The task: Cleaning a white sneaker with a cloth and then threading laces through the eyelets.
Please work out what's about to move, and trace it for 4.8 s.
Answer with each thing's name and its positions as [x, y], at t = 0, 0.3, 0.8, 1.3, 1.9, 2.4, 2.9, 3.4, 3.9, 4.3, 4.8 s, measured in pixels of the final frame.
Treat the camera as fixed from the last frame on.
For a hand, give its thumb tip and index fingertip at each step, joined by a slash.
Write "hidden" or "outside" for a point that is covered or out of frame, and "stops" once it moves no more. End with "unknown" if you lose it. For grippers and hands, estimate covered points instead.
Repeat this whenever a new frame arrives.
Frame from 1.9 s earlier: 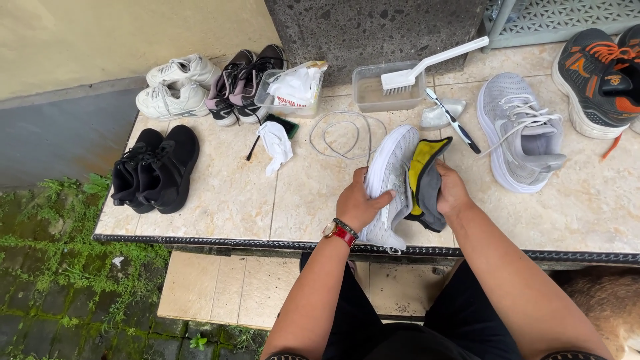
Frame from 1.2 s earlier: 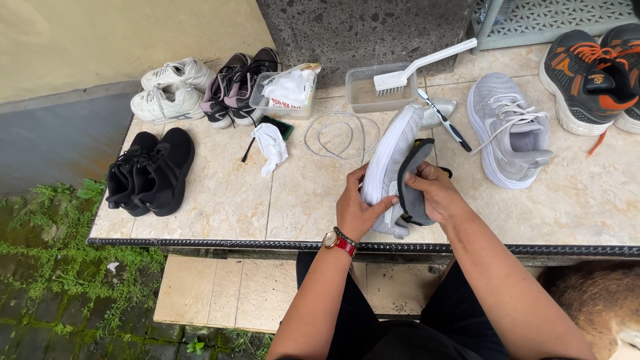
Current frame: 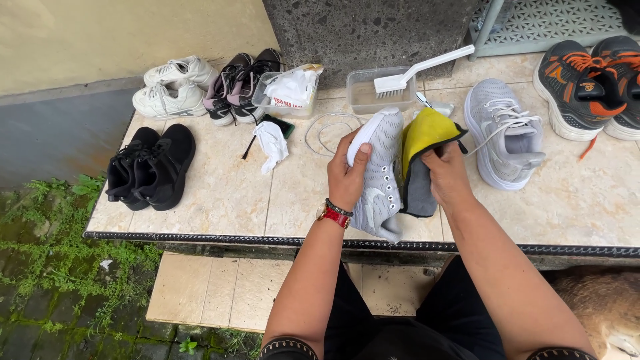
light grey Nike sneaker: [379, 174] [381, 178] [369, 173] [368, 168] [374, 165] [376, 162] [374, 162] [365, 162] [363, 162] [355, 171] [400, 185]
yellow and grey cloth: [422, 155] [412, 150] [420, 153] [406, 173] [411, 180] [404, 188] [411, 185] [411, 191] [405, 199] [415, 202] [435, 187]
left hand: [365, 144]/[362, 129] [369, 148]/[369, 133] [344, 137]/[349, 126] [346, 130]/[347, 123] [358, 127]/[355, 119] [364, 126]/[352, 117] [356, 128]/[343, 118] [339, 125]/[328, 118] [337, 125]/[327, 120] [320, 130]/[315, 130] [413, 219]/[411, 163]
right hand: [417, 141]/[422, 121] [395, 140]/[401, 128] [418, 136]/[415, 127] [389, 180]/[391, 180] [399, 171]/[404, 180] [387, 192]/[391, 182] [403, 181]/[399, 190] [398, 213]/[401, 194] [393, 213]/[398, 199] [406, 206]/[406, 195] [442, 161]/[435, 160]

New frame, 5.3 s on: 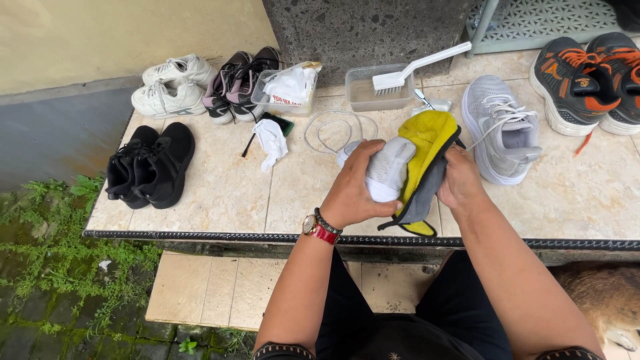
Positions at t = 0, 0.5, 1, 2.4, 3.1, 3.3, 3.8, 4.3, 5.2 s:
light grey Nike sneaker: [387, 168] [384, 175] [379, 176] [355, 166] [352, 181] [346, 183] [364, 161] [326, 147] [391, 165]
yellow and grey cloth: [424, 165] [409, 173] [399, 167] [403, 134] [417, 151] [392, 164] [406, 160] [396, 169] [357, 161]
left hand: [401, 205]/[384, 145] [402, 210]/[384, 151] [403, 202]/[379, 143] [348, 192]/[327, 148] [334, 184]/[318, 169] [341, 186]/[324, 176] [373, 211]/[346, 202] [345, 197]/[317, 195] [347, 186]/[344, 177]
right hand: [435, 135]/[426, 140] [396, 151]/[400, 148] [397, 146]/[397, 152] [408, 143]/[402, 135] [456, 136]/[449, 126] [392, 179]/[385, 181] [437, 167]/[432, 164] [425, 160]/[423, 153] [419, 179]/[422, 167]

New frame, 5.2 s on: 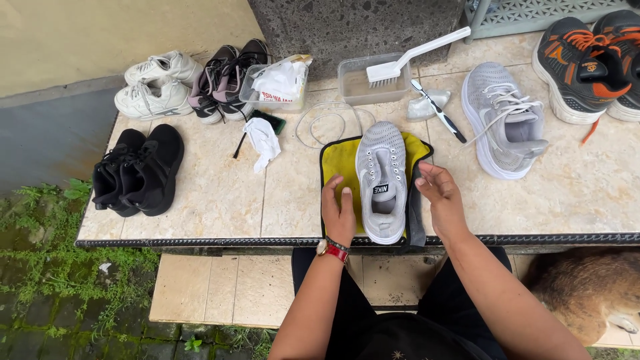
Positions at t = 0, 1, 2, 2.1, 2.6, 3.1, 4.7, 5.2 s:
white shoelace: [330, 123] [330, 123] [323, 106] [322, 104] [352, 130] [346, 164] [428, 167] [424, 176]
left hand: [343, 188]/[340, 179] [350, 146]/[345, 139] [364, 132]/[357, 126] [364, 130]/[361, 119] [403, 163]/[406, 163] [390, 160]/[395, 158] [271, 163]/[270, 153] [259, 151]/[255, 141]
right hand: [418, 179]/[421, 166] [430, 171]/[426, 154] [419, 178]/[416, 169] [419, 178]/[416, 169] [412, 171]/[419, 136] [407, 162]/[407, 153] unknown

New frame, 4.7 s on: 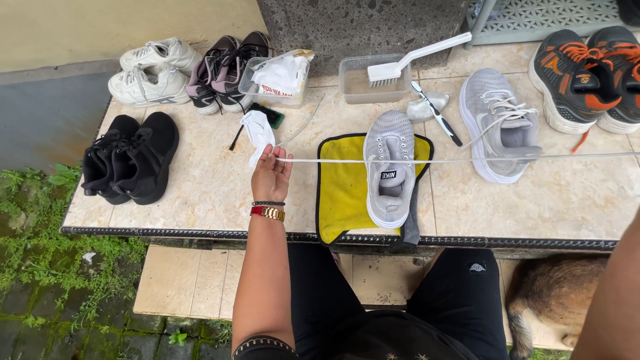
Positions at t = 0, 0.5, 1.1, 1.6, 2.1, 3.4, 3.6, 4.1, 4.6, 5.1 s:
white shoelace: [440, 160] [430, 167] [438, 189] [431, 177] [426, 176] stops
left hand: [270, 157]/[269, 147] [258, 144]/[254, 134] [349, 122]/[349, 114] [372, 139]/[365, 140] [364, 136]/[359, 136] [373, 129]/[369, 115] [373, 129]/[368, 114] [371, 130]/[368, 114] [391, 140]/[384, 133] [391, 149]/[392, 145]

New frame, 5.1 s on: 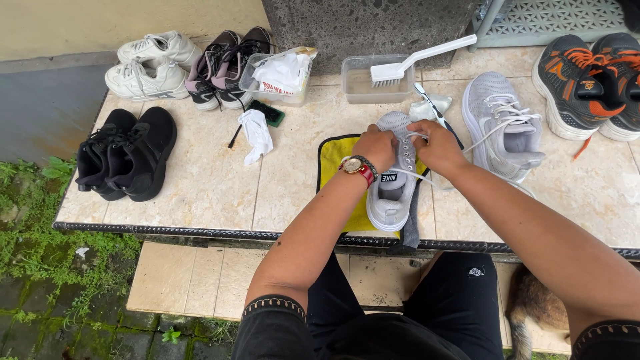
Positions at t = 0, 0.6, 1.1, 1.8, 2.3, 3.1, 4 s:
white shoelace: [422, 178] [421, 179] [421, 181] [428, 182] [424, 182] [417, 179] [406, 182]
left hand: [391, 151]/[392, 146] [399, 152]/[397, 146] [399, 149]/[400, 143] [393, 150]/[394, 145] [389, 148]/[393, 146] [390, 149]/[388, 147] [380, 154]/[377, 137]
right hand: [414, 139]/[409, 129] [411, 136]/[410, 138] [413, 137]/[408, 138] [416, 141]/[405, 141] [416, 141]/[404, 139] [396, 146]/[392, 141] [388, 142]/[385, 140]

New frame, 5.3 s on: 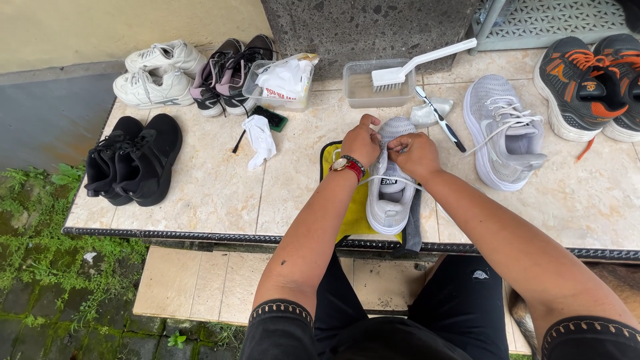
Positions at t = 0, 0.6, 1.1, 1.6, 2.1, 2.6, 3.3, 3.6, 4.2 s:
white shoelace: [405, 181] [401, 181] [402, 183] [400, 187] [401, 184] [399, 187] [399, 186] [403, 186] [391, 182]
left hand: [375, 139]/[378, 129] [387, 152]/[387, 135] [380, 159]/[386, 140] [380, 142]/[385, 139] [379, 136]/[381, 131] [382, 139]/[383, 131] [381, 151]/[388, 143] [387, 163]/[390, 148] [374, 149]/[377, 142]
right hand: [389, 155]/[389, 148] [391, 152]/[389, 148] [392, 155]/[389, 154] [393, 160]/[388, 154] [394, 152]/[393, 145] [394, 150]/[390, 146] [398, 151]/[392, 150] [391, 154]/[389, 151] [382, 143]/[381, 143]

